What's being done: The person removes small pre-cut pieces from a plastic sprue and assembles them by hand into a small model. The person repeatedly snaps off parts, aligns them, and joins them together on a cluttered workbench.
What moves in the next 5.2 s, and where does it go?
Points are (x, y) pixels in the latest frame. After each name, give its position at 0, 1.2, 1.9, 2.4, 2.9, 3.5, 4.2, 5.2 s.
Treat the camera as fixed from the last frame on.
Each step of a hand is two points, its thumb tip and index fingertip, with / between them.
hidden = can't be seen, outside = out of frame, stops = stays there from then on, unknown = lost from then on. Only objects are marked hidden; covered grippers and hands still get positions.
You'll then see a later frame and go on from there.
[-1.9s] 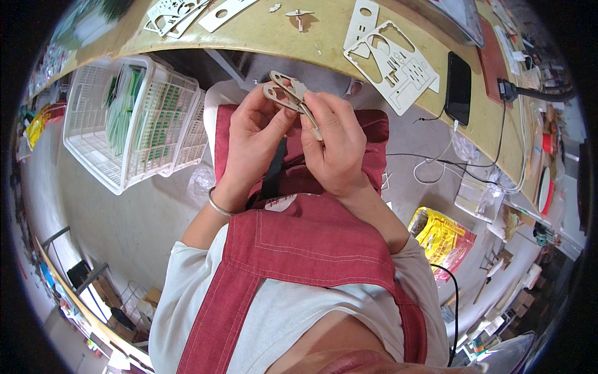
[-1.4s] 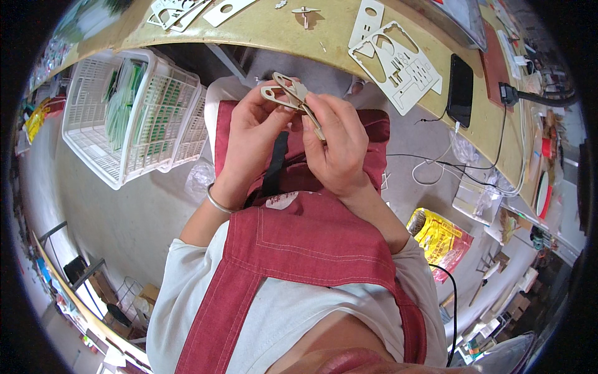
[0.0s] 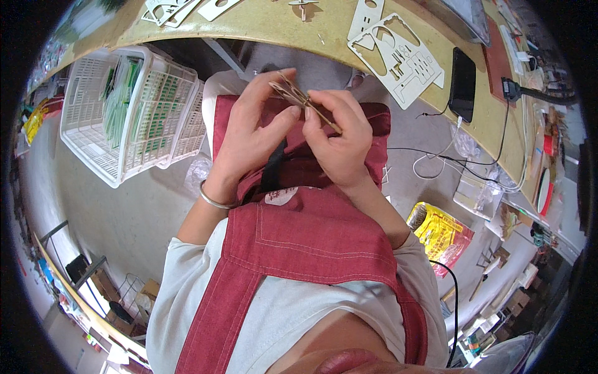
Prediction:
beige model aircraft body assembly: (302, 101) (300, 91) (298, 95) (299, 99) (302, 102) (303, 97) (289, 90) (309, 106)
left hand: (290, 105)/(293, 78) (291, 95)/(286, 70) (287, 95)/(281, 75) (287, 98)/(279, 86) (293, 100)/(284, 88) (291, 96)/(282, 80) (283, 90)/(274, 70) (304, 99)/(303, 81)

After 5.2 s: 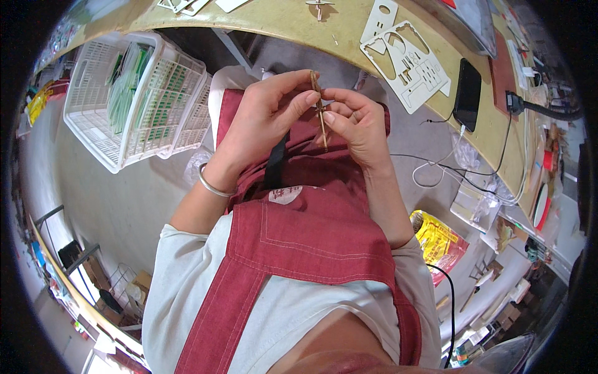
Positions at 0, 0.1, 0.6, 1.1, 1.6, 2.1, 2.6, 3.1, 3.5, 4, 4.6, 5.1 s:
beige model aircraft body assembly: (319, 103) (319, 103) (319, 103) (316, 103) (318, 102) (306, 80) (306, 38) (308, 22) (310, 25) stops
left hand: (314, 95)/(314, 78) (314, 96)/(314, 78) (317, 104)/(317, 78) (311, 105)/(313, 78) (318, 102)/(313, 81) (299, 83)/(292, 56) (297, 38)/(287, 11) (283, 37)/(280, 17) (283, 39)/(280, 22) (282, 45)/(281, 22) stops
right hand: (324, 113)/(319, 93) (325, 113)/(320, 93) (324, 113)/(321, 89) (322, 114)/(319, 88) (322, 115)/(319, 87) (315, 128)/(329, 86) (329, 66)/(333, 61) (342, 25)/(344, 20) (346, 38)/(350, 29) (347, 42)/(357, 26) (346, 50)/(357, 28) (343, 49)/(359, 22)

